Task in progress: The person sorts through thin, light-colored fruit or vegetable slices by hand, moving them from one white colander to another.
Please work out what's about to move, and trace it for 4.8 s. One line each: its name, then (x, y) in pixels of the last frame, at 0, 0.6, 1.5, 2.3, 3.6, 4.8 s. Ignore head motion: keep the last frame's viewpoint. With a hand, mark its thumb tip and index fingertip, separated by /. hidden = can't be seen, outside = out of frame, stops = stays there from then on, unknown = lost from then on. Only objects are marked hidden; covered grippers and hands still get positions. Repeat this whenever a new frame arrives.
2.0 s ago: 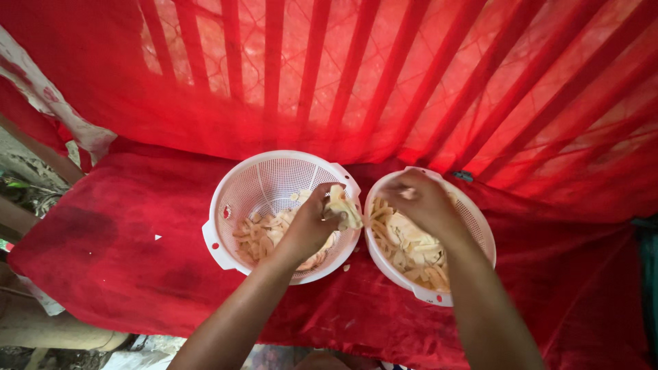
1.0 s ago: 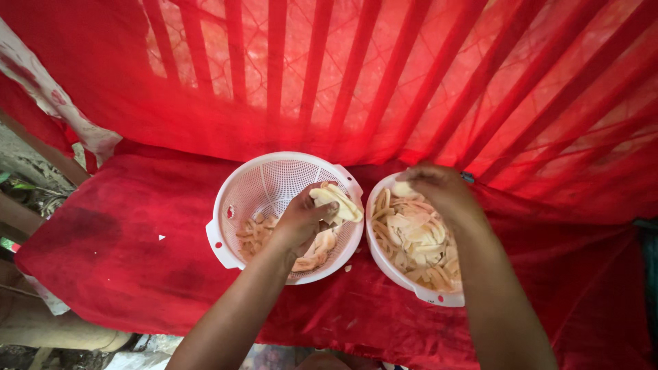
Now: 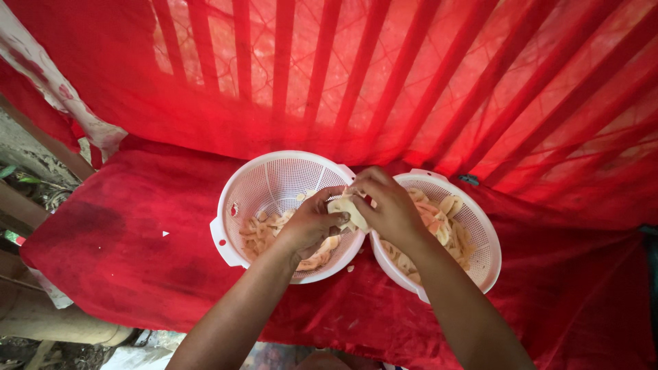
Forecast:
clump of pale banana slices: (347, 211) (350, 210) (346, 210) (338, 205) (315, 203) hidden
left hand: (347, 217)/(349, 193) (346, 216)/(350, 193) (341, 204)/(347, 193) (333, 203)/(336, 185) (328, 214)/(330, 191) (340, 243)/(348, 230)
right hand: (351, 199)/(351, 190) (363, 185)/(362, 179) (364, 220)/(356, 213) (412, 192)/(408, 174) (412, 201)/(408, 190) (357, 256)/(357, 247)

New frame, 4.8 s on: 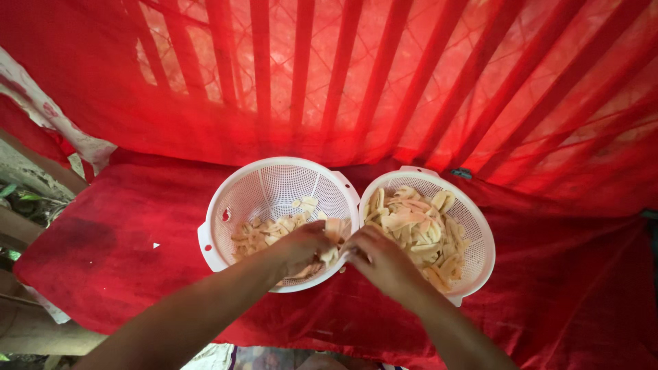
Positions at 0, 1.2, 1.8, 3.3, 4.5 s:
clump of pale banana slices: (332, 247) (333, 227) (330, 225) (320, 222) (328, 214)
left hand: (332, 245)/(340, 231) (331, 237)/(339, 211) (325, 232)/(332, 207) (322, 223)/(327, 196) (318, 219)/(314, 193)
right hand: (347, 258)/(346, 249) (359, 203)/(346, 186) (345, 243)/(335, 229) (387, 199)/(386, 190) (352, 221)/(356, 205)

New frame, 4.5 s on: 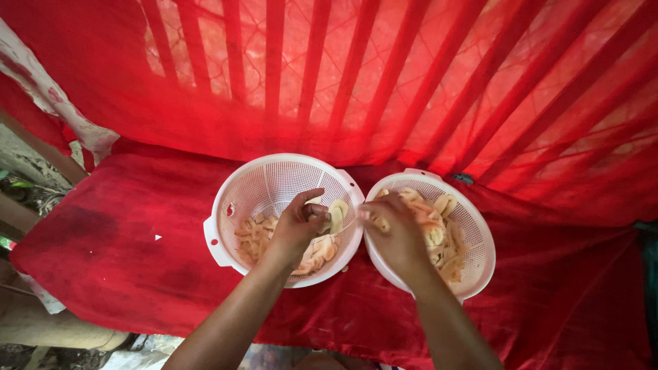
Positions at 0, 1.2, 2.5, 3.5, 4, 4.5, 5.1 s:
clump of pale banana slices: (336, 215) (310, 198) hidden hidden hidden hidden hidden
clump of pale banana slices: hidden hidden (306, 201) (326, 210) (323, 208) (316, 206) (327, 210)
left hand: (327, 220)/(323, 193) (310, 206)/(311, 194) (305, 195)/(305, 186) (315, 201)/(326, 190) (313, 207)/(323, 186) (302, 197)/(320, 192) (319, 210)/(329, 193)
right hand: (361, 223)/(365, 208) (398, 209)/(399, 196) (330, 280)/(326, 252) (354, 198)/(348, 187) (453, 202)/(450, 171) (332, 232)/(326, 220) (351, 186)/(347, 182)

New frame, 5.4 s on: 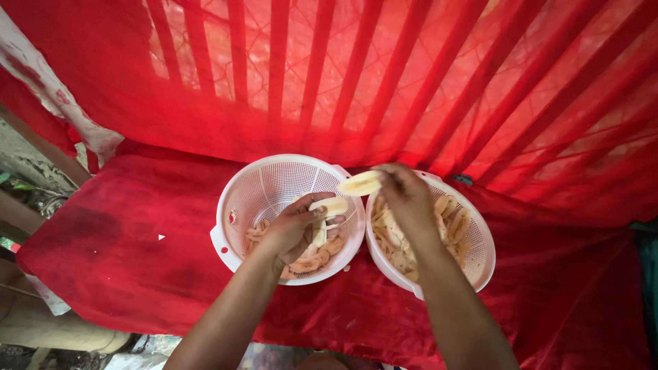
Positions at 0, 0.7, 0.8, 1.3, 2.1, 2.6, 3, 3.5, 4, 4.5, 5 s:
clump of pale banana slices: (327, 214) (336, 220) (337, 224) (329, 224) (335, 218) (338, 225) (351, 225) (357, 226) (368, 224) (366, 209) (374, 201)
left hand: (321, 207)/(335, 198) (339, 222)/(344, 218) (339, 228)/(344, 222) (329, 229)/(343, 199) (336, 225)/(344, 207) (338, 228)/(344, 222) (348, 224)/(354, 226) (358, 228)/(370, 215) (374, 222)/(378, 211) (364, 199)/(371, 201) (372, 190)/(382, 188)
right hand: (380, 176)/(375, 171) (350, 218)/(349, 211) (357, 219)/(355, 213) (376, 222)/(375, 209) (350, 218)/(348, 209) (349, 231)/(344, 214) (356, 236)/(354, 213) (394, 219)/(394, 215) (407, 208)/(401, 203) (364, 224)/(374, 207) (400, 232)/(406, 226)

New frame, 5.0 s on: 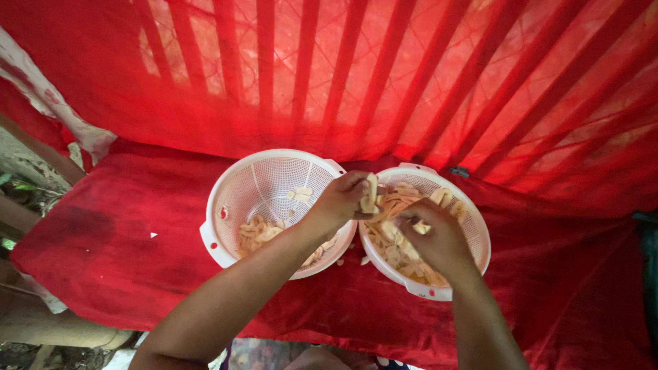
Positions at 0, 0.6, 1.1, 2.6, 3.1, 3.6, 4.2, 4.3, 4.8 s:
clump of pale banana slices: (369, 194) (400, 184) hidden hidden hidden hidden hidden hidden hidden
clump of pale banana slices: hidden hidden hidden (333, 213) (334, 212) (332, 199) (333, 196) (337, 199) (335, 212)
left hand: (366, 182)/(377, 180) (405, 173)/(413, 179) (406, 247)/(406, 197) (326, 225)/(344, 211) (326, 227)/(343, 217) (323, 200)/(335, 195) (322, 199)/(331, 199) (327, 202)/(335, 202) (332, 214)/(349, 206)
right hand: (396, 225)/(402, 218) (410, 206)/(417, 198) (444, 206)/(449, 200) (357, 197)/(356, 191) (364, 196)/(362, 187) (326, 212)/(330, 192) (416, 186)/(415, 178) (414, 191)/(413, 183) (389, 207)/(386, 197)

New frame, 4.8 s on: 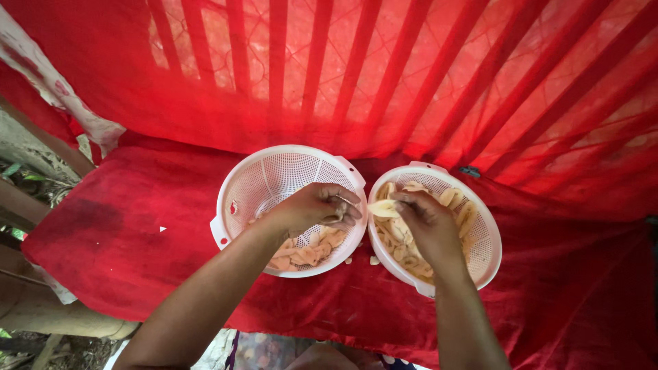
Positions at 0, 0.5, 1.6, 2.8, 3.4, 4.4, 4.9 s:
clump of pale banana slices: (343, 210) (356, 197) hidden hidden hidden hidden hidden
left hand: (340, 212)/(357, 205) (354, 191)/(364, 174) (278, 251)/(282, 238) (317, 211)/(324, 197) (314, 204)/(323, 192) (313, 210)/(320, 193) (314, 213)/(324, 193)
right hand: (399, 207)/(396, 196) (357, 215)/(366, 199) (317, 283)/(315, 259) (357, 202)/(351, 192) (340, 227)/(330, 210) (435, 217)/(427, 198) (353, 214)/(346, 197)

